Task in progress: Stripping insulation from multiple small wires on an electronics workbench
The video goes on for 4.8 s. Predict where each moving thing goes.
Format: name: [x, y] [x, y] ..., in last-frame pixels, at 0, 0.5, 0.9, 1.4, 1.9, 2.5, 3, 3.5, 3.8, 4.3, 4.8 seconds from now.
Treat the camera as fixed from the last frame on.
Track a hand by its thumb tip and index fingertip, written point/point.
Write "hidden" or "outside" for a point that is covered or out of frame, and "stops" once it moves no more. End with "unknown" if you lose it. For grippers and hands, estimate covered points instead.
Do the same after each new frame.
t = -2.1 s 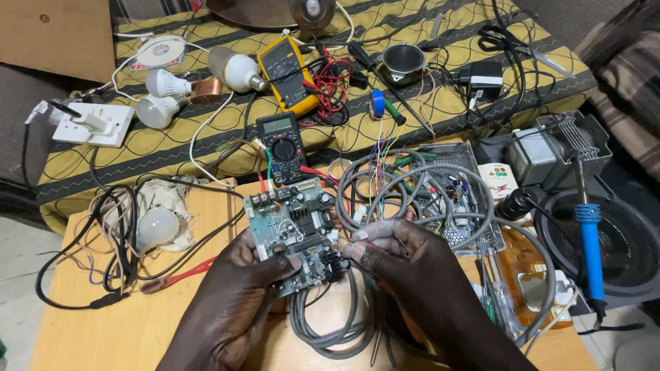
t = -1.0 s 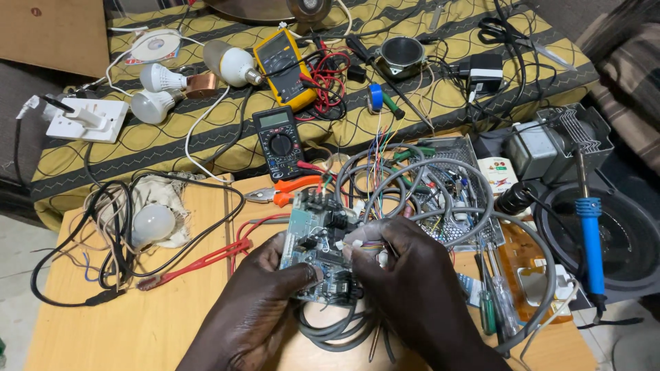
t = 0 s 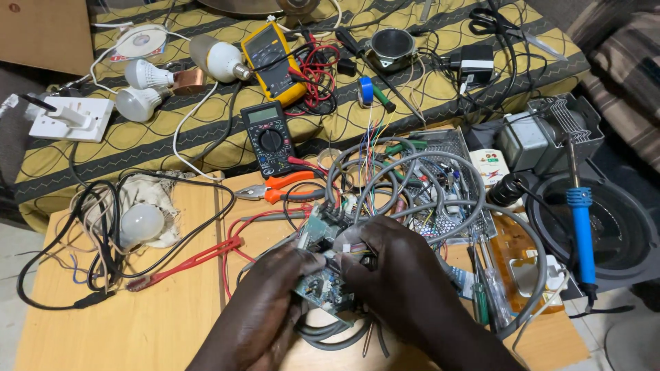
green circuit board: [328, 263] [319, 263] [320, 258] [319, 256] [303, 245] [306, 244] [309, 246] [310, 243] [308, 242] [311, 238] [319, 237]
thin wire harness with white connectors: [354, 248] [350, 248] [351, 249] [355, 247] [334, 260] [341, 251] [341, 253] [341, 250] [338, 250] [342, 247] [345, 246]
left hand: [323, 259]/[336, 249] [297, 239]/[309, 240] [290, 243]/[313, 239] [292, 235]/[308, 232] [283, 245]/[294, 226] [295, 255]/[298, 221] [298, 260]/[305, 220] [295, 253]/[304, 217] [294, 251]/[300, 214] [305, 254]/[310, 208] [315, 256]/[318, 220]
right hand: [342, 259]/[339, 251] [339, 261]/[326, 257] [336, 256]/[323, 255] [340, 252]/[329, 242] [336, 264]/[333, 277] [350, 270]/[355, 288] [348, 276]/[345, 278] [343, 270]/[339, 272] [342, 267]/[354, 287] [347, 263]/[362, 289] [346, 262]/[361, 283]

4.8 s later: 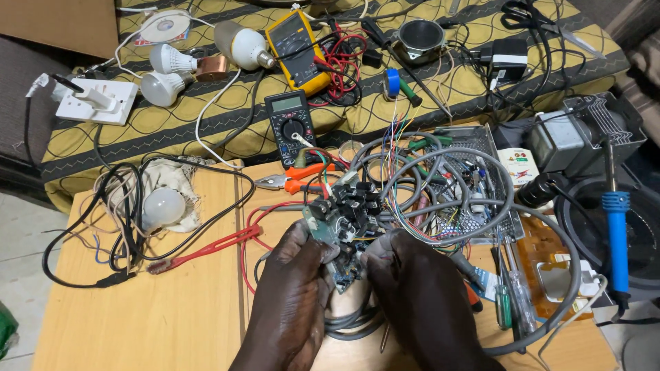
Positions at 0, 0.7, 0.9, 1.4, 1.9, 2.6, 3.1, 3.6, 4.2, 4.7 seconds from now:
green circuit board: [342, 229] [329, 233] [326, 236] [325, 237] [325, 236] [321, 233] [303, 228] [281, 224] [295, 230] [296, 229]
thin wire harness with white connectors: [366, 240] [370, 243] [369, 246] [369, 248] [364, 250] [374, 246] [382, 243] [398, 223] [390, 232] [391, 233]
left hand: [338, 248]/[341, 212] [318, 240]/[326, 211] [317, 246]/[321, 216] [313, 244]/[319, 214] [310, 252]/[315, 214] [313, 244]/[318, 211] [283, 230]/[288, 203] [256, 233]/[250, 223] [272, 232]/[278, 207] [267, 229]/[279, 205]
right hand: [368, 256]/[382, 278] [374, 259]/[366, 249] [369, 259]/[363, 261] [365, 262]/[361, 264] [363, 263]/[357, 263] [359, 261]/[359, 248] [371, 247]/[376, 257] [399, 225]/[384, 229] [377, 235]/[368, 240] [390, 247]/[367, 234]

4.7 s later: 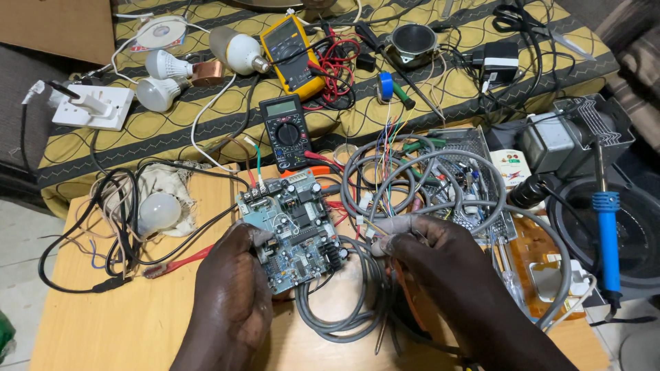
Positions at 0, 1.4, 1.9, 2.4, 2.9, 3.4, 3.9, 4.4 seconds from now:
green circuit board: [290, 231] [291, 234] [279, 230] [284, 232] [289, 234] [275, 231] [277, 231] [290, 235]
thin wire harness with white connectors: [384, 234] [379, 236] [391, 224] [388, 227] [387, 233] [398, 233] [387, 247] [377, 252]
left hand: [262, 232]/[273, 207] [261, 233]/[267, 220] [257, 230]/[265, 216] [265, 237]/[272, 210] [267, 240]/[272, 216] [241, 225]/[258, 213] [252, 225]/[266, 210] [268, 239]/[281, 206]
right hand: [383, 247]/[360, 235] [396, 250]/[363, 242] [387, 237]/[380, 224] [394, 235]/[378, 228] [380, 245]/[374, 233] [403, 227]/[394, 223] [382, 256]/[364, 249] [375, 262]/[358, 252]

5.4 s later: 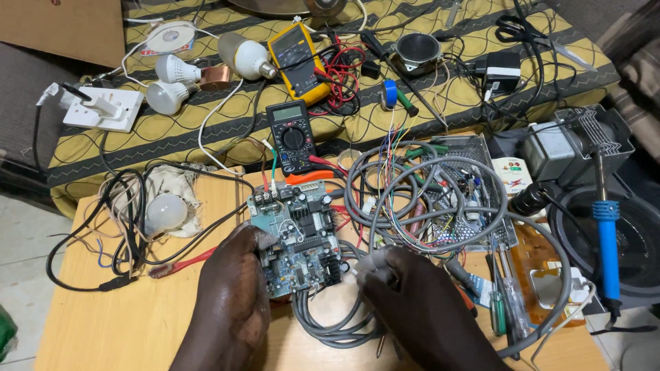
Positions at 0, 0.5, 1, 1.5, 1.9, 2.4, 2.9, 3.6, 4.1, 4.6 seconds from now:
green circuit board: [295, 238] [293, 238] [293, 239] [295, 239] [306, 241] [329, 248] [338, 250] [332, 249] [330, 247] [334, 251]
small coil of grey cable: [338, 296] [335, 305] [331, 315] [327, 326] stops
left hand: [274, 242]/[280, 222] [273, 241]/[280, 216] [272, 241]/[286, 214] [272, 237]/[279, 222] [280, 235]/[296, 220] [306, 240]/[324, 226] [320, 242]/[342, 229] [309, 240]/[330, 235] [306, 243]/[330, 224] [311, 240]/[334, 234]

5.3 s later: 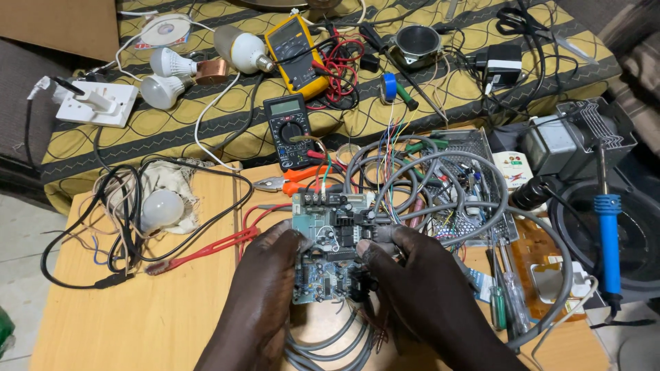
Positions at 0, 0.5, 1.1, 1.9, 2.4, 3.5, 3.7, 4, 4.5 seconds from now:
green circuit board: [330, 246] [331, 248] [334, 249] [343, 251] [328, 251] [328, 251] [327, 251] [323, 250] [305, 242]
left hand: [306, 236]/[327, 234] [311, 235]/[333, 229] [317, 246]/[338, 228] [330, 250]/[354, 232] [308, 243]/[331, 227] [300, 244]/[310, 249] [298, 243]/[314, 244] [292, 242]/[298, 250] [268, 235]/[273, 242]
right hand: [363, 248]/[366, 251] [363, 247]/[365, 250] [366, 250]/[379, 251] [375, 247]/[387, 266] [364, 251]/[370, 253] [367, 247]/[379, 272] [368, 247]/[376, 271] [361, 241]/[355, 261] [368, 272]/[337, 268]

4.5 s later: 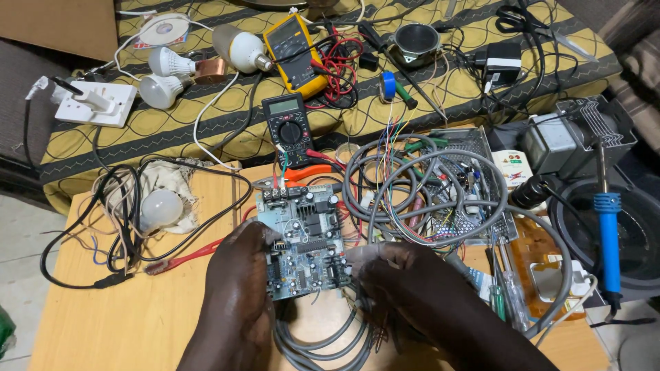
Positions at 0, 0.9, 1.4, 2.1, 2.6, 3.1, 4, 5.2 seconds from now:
green circuit board: [303, 241] [306, 239] [318, 243] [321, 245] [322, 245] [223, 254] [219, 264] [195, 275]
thin wire harness with white connectors: [390, 263] [391, 266] [391, 258] [392, 257] [392, 258] [393, 258] [391, 259] [406, 238]
small coil of grey cable: [322, 323] [322, 323] [322, 323] [322, 323] [322, 323] [322, 323] [322, 323] [348, 308]
left hand: [266, 234]/[271, 241] [271, 232]/[280, 234] [287, 233]/[294, 240] [292, 239]/[300, 242] [294, 235]/[306, 234] [195, 243]/[192, 244] [206, 229]/[193, 232] [316, 280]/[307, 262]
right hand: [367, 271]/[335, 267] [354, 276]/[342, 263] [357, 257]/[356, 241] [359, 259]/[358, 253] [358, 255]/[356, 254] [369, 259]/[362, 258] [383, 265]/[387, 280] [413, 251]/[420, 266]

